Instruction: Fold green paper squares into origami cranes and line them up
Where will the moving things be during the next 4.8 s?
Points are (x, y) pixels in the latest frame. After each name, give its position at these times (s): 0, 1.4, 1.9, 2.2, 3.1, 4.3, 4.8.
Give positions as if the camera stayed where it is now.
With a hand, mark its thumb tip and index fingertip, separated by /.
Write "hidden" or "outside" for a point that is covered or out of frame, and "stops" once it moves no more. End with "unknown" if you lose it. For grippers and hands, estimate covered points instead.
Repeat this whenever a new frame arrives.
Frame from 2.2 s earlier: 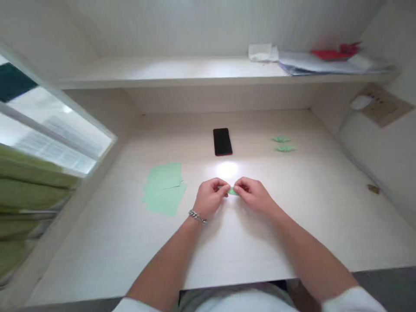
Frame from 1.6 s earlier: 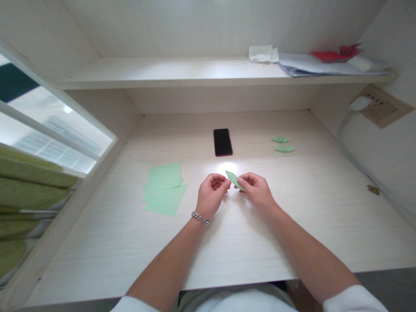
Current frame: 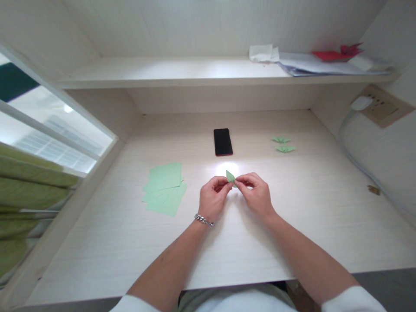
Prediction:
partly folded green paper crane: (231, 178) (231, 176) (229, 177) (231, 178) (234, 185) (235, 188) (236, 191)
left hand: (234, 185)/(231, 182) (232, 184)/(232, 180) (231, 181)/(228, 181) (234, 184)/(232, 185) (234, 185)/(233, 184) (237, 186)/(236, 187) (239, 188)/(237, 190)

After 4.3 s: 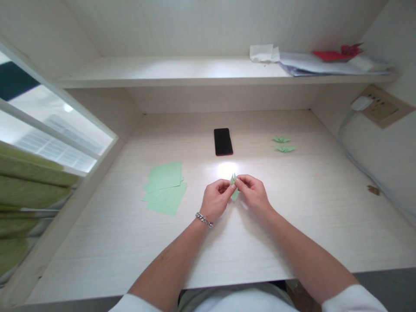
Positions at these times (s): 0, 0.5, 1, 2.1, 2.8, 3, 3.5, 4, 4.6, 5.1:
partly folded green paper crane: (235, 188) (236, 191) (238, 193) (238, 195) (234, 189) (236, 189) (236, 189) (236, 189) (232, 184) (228, 181)
left hand: (237, 186)/(236, 187) (239, 188)/(237, 190) (241, 190)/(240, 192) (242, 193)/(238, 195) (237, 187)/(236, 190) (235, 186)/(236, 188) (234, 186)/(236, 188) (235, 186)/(236, 188) (234, 185)/(231, 183) (232, 182)/(230, 183)

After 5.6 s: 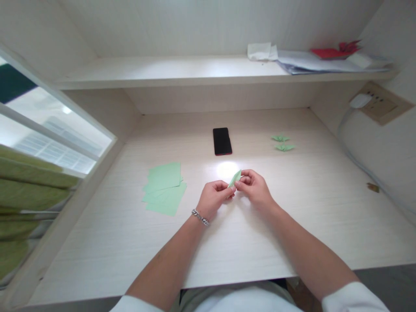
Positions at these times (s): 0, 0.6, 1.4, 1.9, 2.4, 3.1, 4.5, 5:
partly folded green paper crane: (235, 179) (233, 182) (233, 184) (233, 185) (233, 184) (233, 184) (233, 185) (234, 191)
left hand: (236, 187)/(233, 191) (234, 186)/(228, 180) (234, 188)/(230, 182) (232, 190)/(232, 188) (233, 187)/(229, 181) (234, 185)/(223, 178) (233, 186)/(231, 184) (231, 189)/(233, 187)
right hand: (235, 183)/(239, 176) (235, 184)/(238, 179) (234, 187)/(234, 184) (238, 186)/(235, 185) (235, 188)/(240, 184) (233, 185)/(241, 178) (234, 187)/(233, 184) (236, 186)/(235, 185)

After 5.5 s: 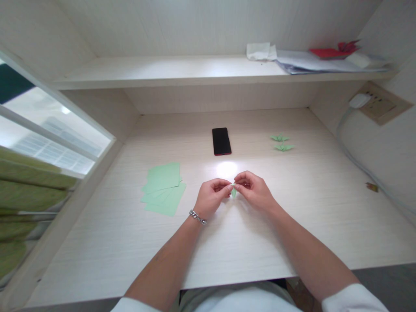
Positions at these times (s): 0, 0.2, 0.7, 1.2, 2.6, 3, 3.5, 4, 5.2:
partly folded green paper crane: (234, 191) (233, 191) (232, 191) (232, 183) (233, 178) (232, 176) (232, 176) (232, 178) (228, 184)
left hand: (233, 187)/(232, 187) (233, 187)/(232, 186) (232, 184)/(231, 186) (235, 186)/(231, 181) (234, 187)/(230, 182) (232, 185)/(231, 179) (232, 184)/(231, 179) (232, 184)/(230, 179) (228, 183)/(223, 179)
right hand: (235, 186)/(235, 181) (235, 186)/(235, 180) (233, 185)/(233, 187) (234, 182)/(234, 182) (235, 181)/(236, 181) (233, 183)/(231, 181) (235, 183)/(231, 181) (234, 182)/(235, 175) (230, 188)/(228, 185)

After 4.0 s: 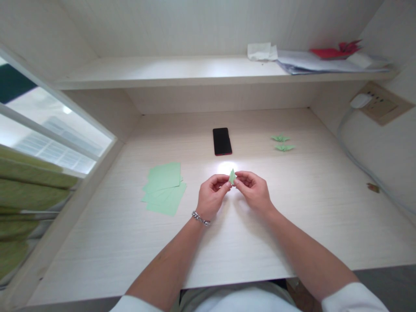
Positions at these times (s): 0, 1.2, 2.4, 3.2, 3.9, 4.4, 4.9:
partly folded green paper crane: (232, 178) (228, 184) (229, 179) (232, 180) (235, 186) (234, 183) (234, 182)
right hand: (234, 182)/(235, 175) (230, 188)/(228, 186) (232, 185)/(231, 186) (233, 183)/(235, 186) (236, 181)/(237, 184) (239, 177)/(236, 181) (234, 184)/(236, 186)

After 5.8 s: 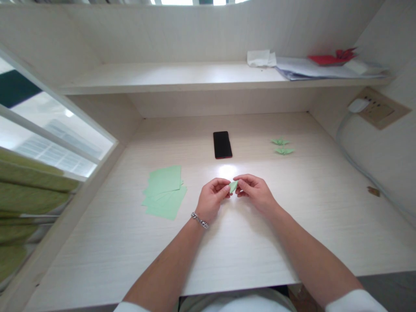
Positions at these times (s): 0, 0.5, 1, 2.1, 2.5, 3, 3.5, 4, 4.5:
right hand: (239, 183)/(235, 181) (237, 183)/(234, 181) (235, 191)/(232, 181) (237, 188)/(234, 179) (237, 187)/(234, 180) (236, 187)/(235, 182) (237, 186)/(235, 183) (237, 189)/(239, 186) (240, 191)/(239, 191)

